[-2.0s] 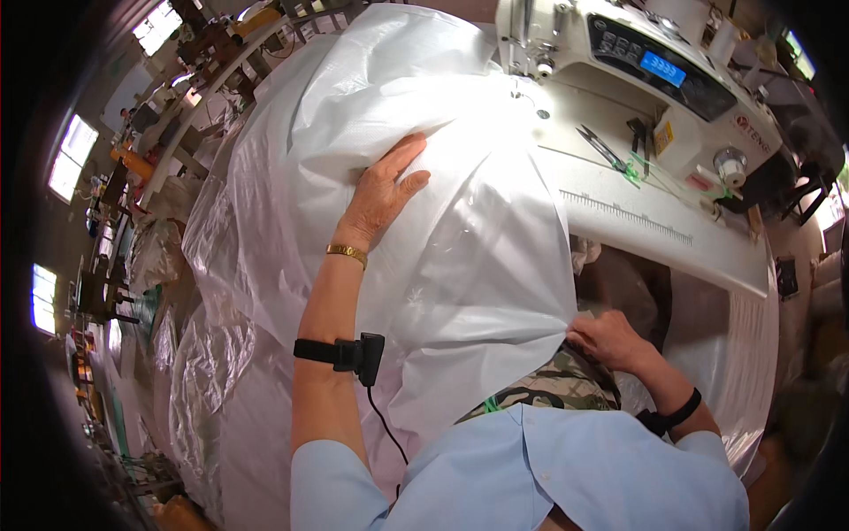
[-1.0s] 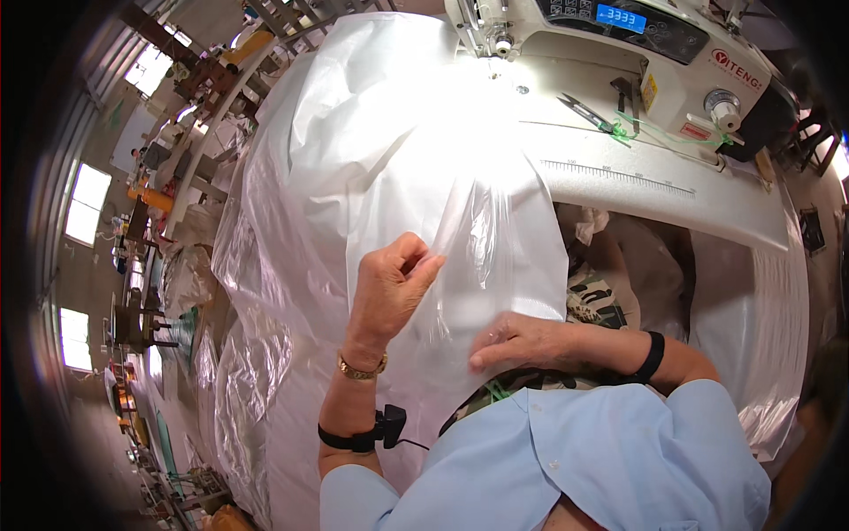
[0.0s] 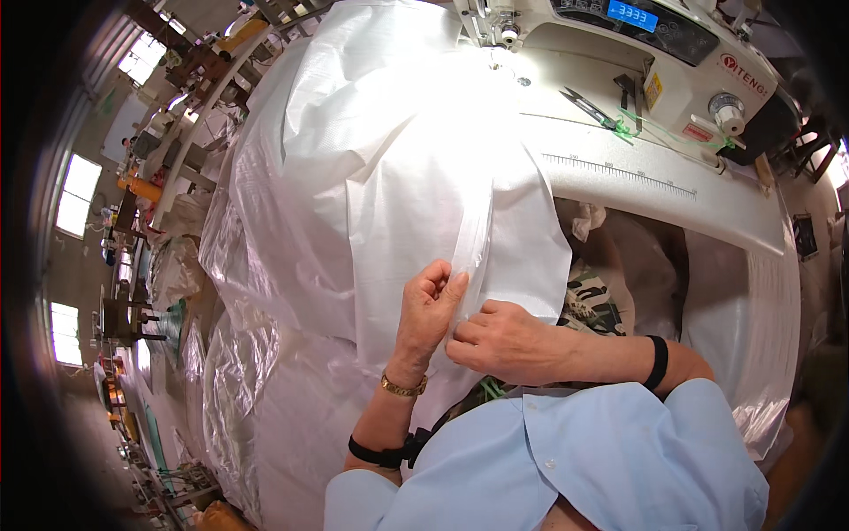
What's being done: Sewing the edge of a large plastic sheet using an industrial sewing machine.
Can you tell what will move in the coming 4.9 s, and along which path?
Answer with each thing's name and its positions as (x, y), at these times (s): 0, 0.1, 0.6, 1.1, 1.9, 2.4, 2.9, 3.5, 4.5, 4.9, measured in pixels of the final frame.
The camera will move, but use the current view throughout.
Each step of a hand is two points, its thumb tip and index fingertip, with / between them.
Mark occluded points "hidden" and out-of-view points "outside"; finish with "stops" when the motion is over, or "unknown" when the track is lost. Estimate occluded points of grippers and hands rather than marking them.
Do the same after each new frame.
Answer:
large white woven plastic sheet with clear liner: (395, 192) (393, 195) (386, 215) (384, 208) (347, 147) (364, 200) (364, 205) (363, 199) (378, 178) (378, 160)
left hand: (465, 275)/(462, 288) (465, 274)/(460, 286) (486, 284)/(469, 295) (473, 289)/(478, 294) (406, 260)/(409, 255) (446, 299)/(442, 303) (442, 305)/(438, 274) (433, 281)/(432, 264) (492, 282)/(481, 290) (486, 263)/(471, 273)
right hand: (471, 358)/(478, 348) (497, 329)/(514, 316) (538, 300)/(550, 301) (478, 351)/(485, 344) (270, 352)/(264, 363) (482, 264)/(482, 257) (476, 173)/(476, 163) (480, 176)/(484, 165) (486, 125)/(503, 102) (490, 129)/(502, 104)

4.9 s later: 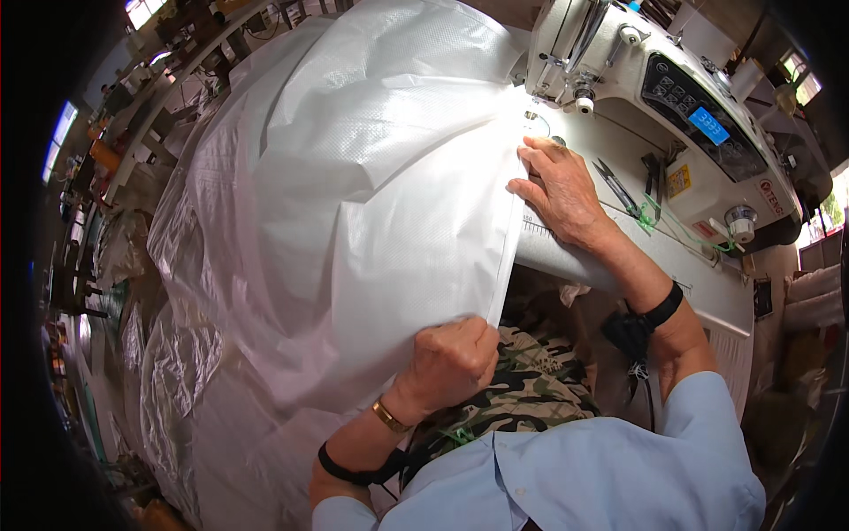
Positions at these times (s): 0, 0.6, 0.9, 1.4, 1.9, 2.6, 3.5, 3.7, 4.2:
large white woven plastic sheet with clear liner: (378, 199) (366, 176) (364, 162) (352, 163) (332, 221) (404, 236) (429, 248) (421, 243) (424, 272)
left hand: (489, 342)/(474, 354) (501, 247)/(490, 254) (512, 195)/(502, 200) (527, 173)/(523, 150) (382, 189)/(384, 163) (384, 181)/(388, 160) (527, 454)/(535, 439) (524, 446)/(534, 431) (375, 416)/(367, 415)
right hand: (511, 187)/(526, 158) (514, 193)/(522, 150) (524, 185)/(520, 151) (530, 165)/(524, 136) (450, 302)/(433, 281) (584, 373)/(581, 363) (483, 376)/(467, 370) (515, 462)/(513, 459) (527, 401)/(509, 412)

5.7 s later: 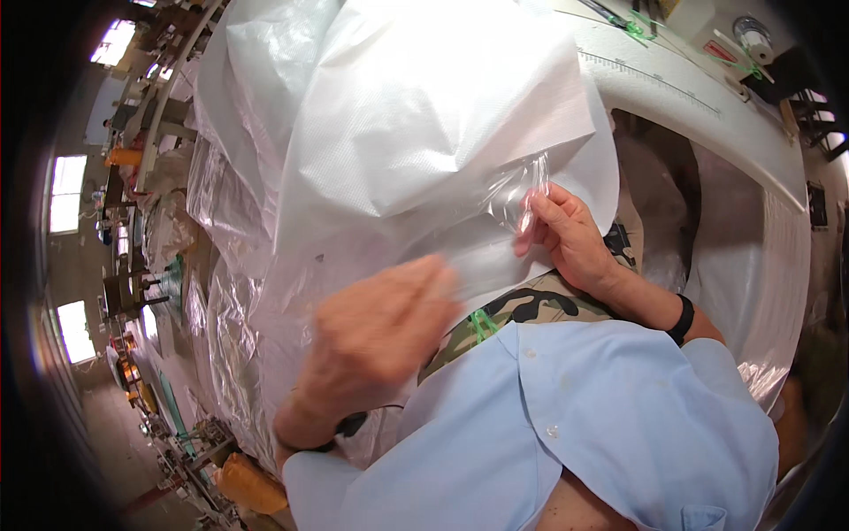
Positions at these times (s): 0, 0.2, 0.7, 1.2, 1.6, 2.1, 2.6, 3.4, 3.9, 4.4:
large white woven plastic sheet with clear liner: (405, 139) (408, 122) (422, 91) (413, 92) (406, 91) (410, 82) (418, 70) (402, 63) (356, 85) (339, 99)
left hand: (444, 302)/(447, 272) (574, 197)/(593, 149) (496, 136)/(503, 124) (474, 142)/(469, 146) (504, 163)/(496, 162) (472, 163)/(476, 155) (458, 143)/(463, 152) (447, 137)/(442, 150) (490, 142)/(488, 154) (498, 150)/(494, 157)
right hand: (539, 189)/(524, 212) (565, 188)/(550, 210) (568, 198)/(567, 227) (491, 248)/(525, 248) (481, 267)/(506, 256) (489, 262)/(489, 259) (461, 270)/(479, 256) (503, 171)/(523, 161) (569, 198)/(572, 188) (515, 225)/(513, 218)

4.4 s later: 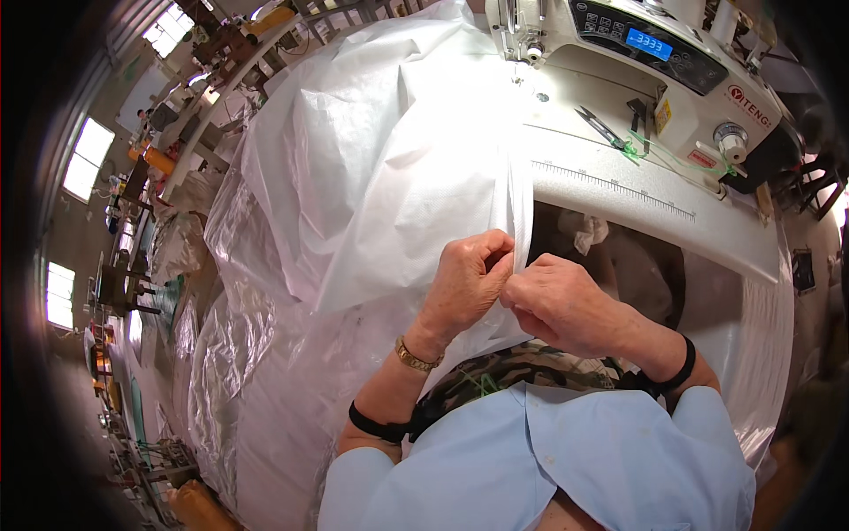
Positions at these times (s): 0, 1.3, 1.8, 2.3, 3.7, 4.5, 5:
large white woven plastic sheet with clear liner: (398, 192) (361, 156) (369, 192) (368, 206) (380, 187) (401, 135) (390, 124)
left hand: (513, 253)/(509, 258) (443, 265)/(450, 266) (460, 271)/(461, 276) (469, 288)/(457, 267) (453, 262)/(459, 246) (487, 233)/(487, 224) (499, 150)/(492, 155)
right hand: (521, 313)/(521, 307) (399, 292)/(388, 278) (484, 238)/(479, 227) (481, 260)/(477, 256) (493, 171)/(493, 140) (498, 144)/(513, 120) (510, 133)/(513, 111)

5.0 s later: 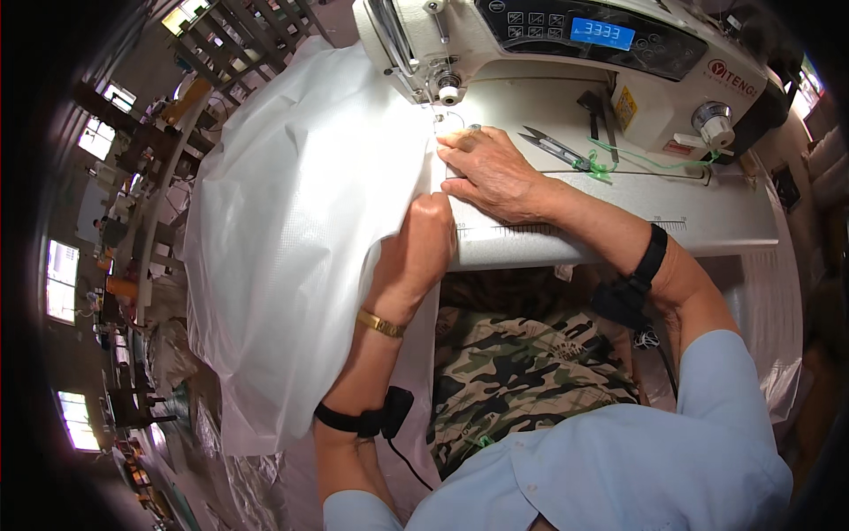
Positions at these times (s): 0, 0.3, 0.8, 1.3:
left hand: (441, 212)/(436, 221) (441, 167)/(439, 176) (441, 202)/(438, 194) (428, 170)/(427, 175)
right hand: (448, 186)/(445, 154) (454, 165)/(449, 154) (454, 157)/(443, 153) (450, 158)/(440, 152)

